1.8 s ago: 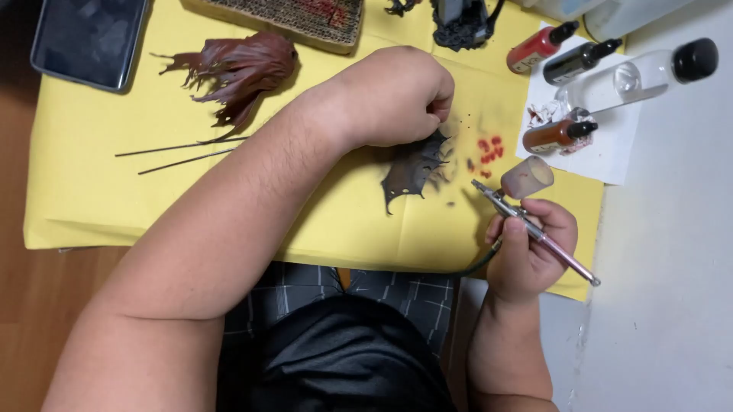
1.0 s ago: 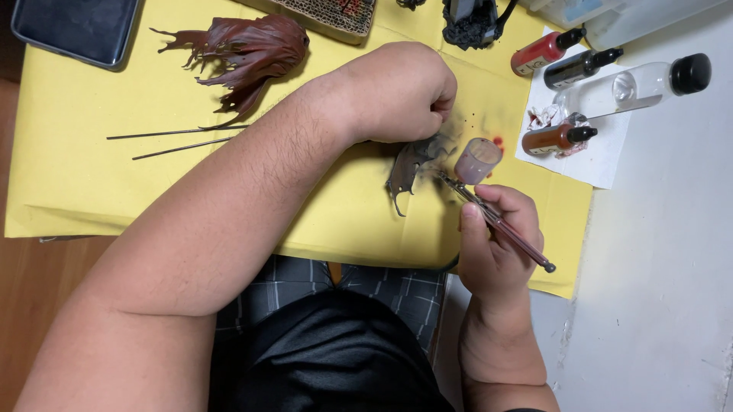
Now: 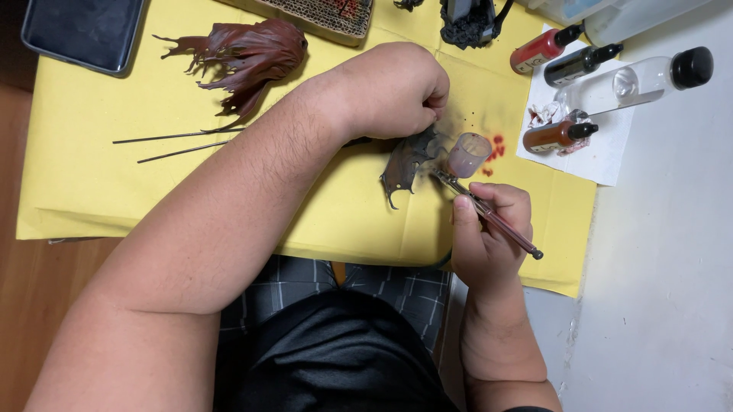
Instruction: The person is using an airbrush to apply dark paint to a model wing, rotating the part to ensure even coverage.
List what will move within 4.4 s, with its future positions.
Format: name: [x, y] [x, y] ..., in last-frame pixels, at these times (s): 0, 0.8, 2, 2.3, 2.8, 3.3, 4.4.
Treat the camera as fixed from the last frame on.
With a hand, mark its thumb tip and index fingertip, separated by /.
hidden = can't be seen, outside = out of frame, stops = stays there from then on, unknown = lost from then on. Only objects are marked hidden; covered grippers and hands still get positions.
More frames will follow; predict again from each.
silver and pink airbrush: [482, 208] [476, 216] [494, 200] [489, 199] [493, 198] [490, 198] [477, 204]
left hand: [417, 109]/[424, 122] [420, 108]/[426, 120] [422, 121]/[429, 124] stops
right hand: [464, 199]/[477, 191] [459, 207]/[466, 191] [473, 188]/[486, 179] [470, 188]/[483, 181] [474, 189]/[486, 170] [472, 187]/[481, 172] [458, 194]/[470, 183]

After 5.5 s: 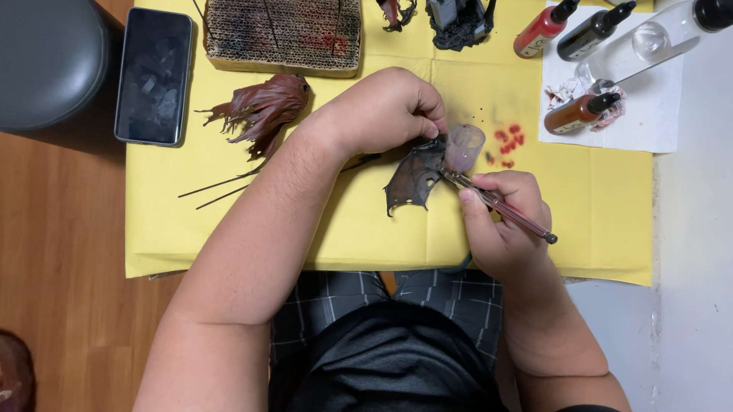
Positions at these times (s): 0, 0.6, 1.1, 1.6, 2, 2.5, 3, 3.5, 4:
silver and pink airbrush: [493, 201] [494, 203] [507, 202] [505, 200] [509, 200] [490, 202] [492, 196] [497, 197] [504, 197]
right hand: [470, 193]/[481, 181] [471, 195]/[483, 185] [485, 192]/[497, 176] [483, 189]/[494, 177] [484, 187]/[495, 169] [468, 190]/[480, 178] [470, 187]/[483, 177] [473, 186]/[487, 175] [480, 185]/[494, 176]

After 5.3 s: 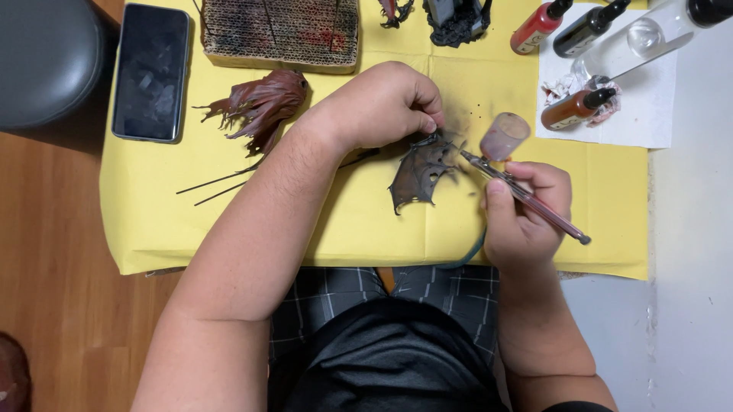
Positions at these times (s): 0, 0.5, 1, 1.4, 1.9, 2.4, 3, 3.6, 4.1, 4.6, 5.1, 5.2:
silver and pink airbrush: [520, 192] [558, 201] [559, 202] [563, 202] [557, 206] [556, 208] [556, 205] [556, 208] [554, 206] [559, 204] stops
dark brownish model wing: [418, 172] [417, 160] [420, 155] [425, 152] [423, 151] [418, 163] [408, 184] [408, 182] [403, 148] [422, 93] [438, 86] [433, 85]
left hand: [428, 130]/[435, 128] [438, 121]/[448, 115] [435, 110]/[445, 105] [409, 113]/[404, 118] [386, 165]/[371, 172] [376, 145]/[375, 150] [385, 147]/[378, 154] [379, 193]/[367, 200] [366, 165]/[367, 173] [395, 124]/[396, 135] [413, 117]/[415, 123] [413, 118]/[414, 125]
right hand: [499, 182]/[513, 172] [542, 189]/[557, 180] [545, 187]/[559, 178] [548, 185]/[563, 176] [541, 192]/[555, 182] [539, 193]/[554, 183] [542, 195]/[556, 186] [540, 194]/[554, 186] [539, 194]/[553, 185] [543, 188]/[557, 182] stops

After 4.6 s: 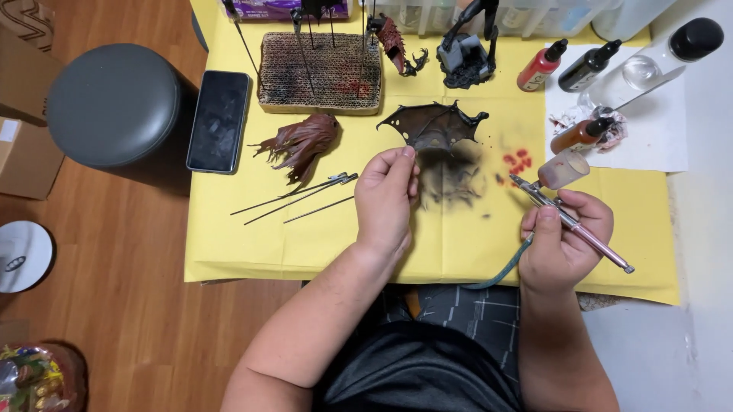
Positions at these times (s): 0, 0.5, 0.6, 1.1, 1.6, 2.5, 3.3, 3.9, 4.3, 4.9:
dark brownish model wing: [433, 125] [447, 119] [443, 118] [472, 143] [439, 207] [430, 215] [455, 127] [453, 118] stops
thin alligator clip stick: [304, 55] [304, 55] [304, 55] [304, 55] [304, 55] [304, 55] [304, 55] [304, 55] [304, 55] [302, 40]
left hand: [410, 151]/[411, 161] [426, 146]/[428, 150] [426, 146]/[427, 152] [427, 161]/[430, 159] [418, 213]/[411, 209] [407, 237]/[401, 237] [427, 138]/[425, 149] [421, 126]/[411, 141] [302, 49]/[295, 28] [300, 60]/[318, 63]

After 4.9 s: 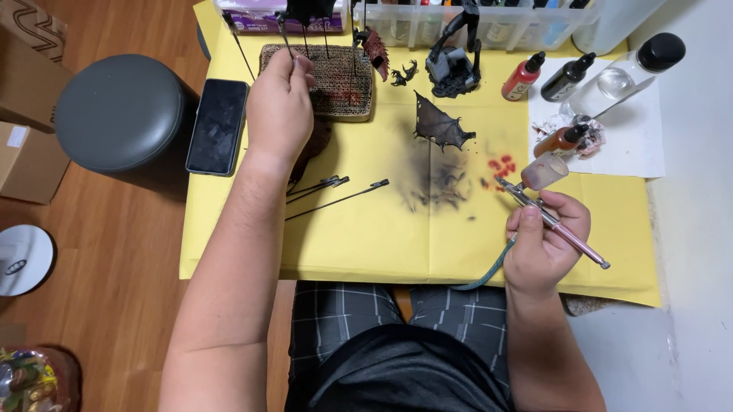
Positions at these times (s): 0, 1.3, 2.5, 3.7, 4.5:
black model wing: [309, 10] [438, 193] [432, 190] stops
thin alligator clip stick: [289, 48] [391, 185] [396, 179] [300, 209] [287, 199]
thin alligator clip stick: [338, 200] [338, 200] [338, 200] [305, 197] [297, 191]
left hand: [292, 69]/[310, 72] [381, 200]/[369, 192] [383, 182]/[381, 186] [306, 196]/[314, 205] [384, 170]/[385, 172]
right hand: [534, 207]/[544, 201] [552, 203]/[565, 194] [550, 204]/[563, 195] [549, 206]/[558, 199] [542, 207]/[557, 196]

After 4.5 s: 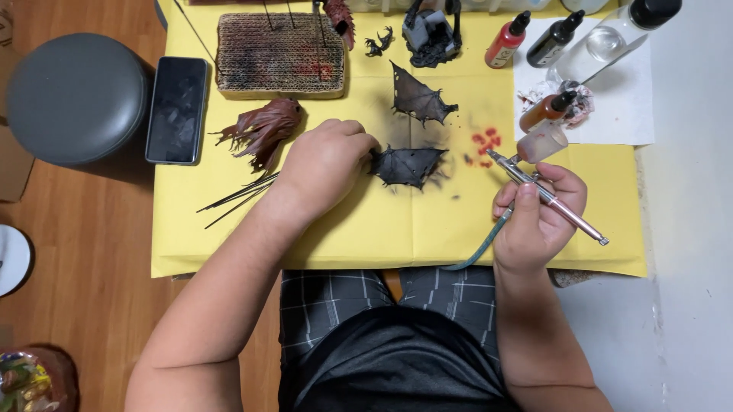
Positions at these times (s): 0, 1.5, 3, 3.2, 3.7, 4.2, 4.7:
silver and pink airbrush: [544, 195] [459, 187] [469, 192] [469, 195] [464, 193] [463, 196] [469, 194]
left hand: [361, 149]/[363, 151] [378, 175]/[382, 177] [381, 179]/[384, 177] stops
right hand: [529, 181]/[544, 169] [446, 177]/[447, 168] [456, 178]/[457, 167] [455, 180]/[458, 169] [451, 180]/[456, 171] [448, 184]/[454, 177] [453, 182]/[460, 175]

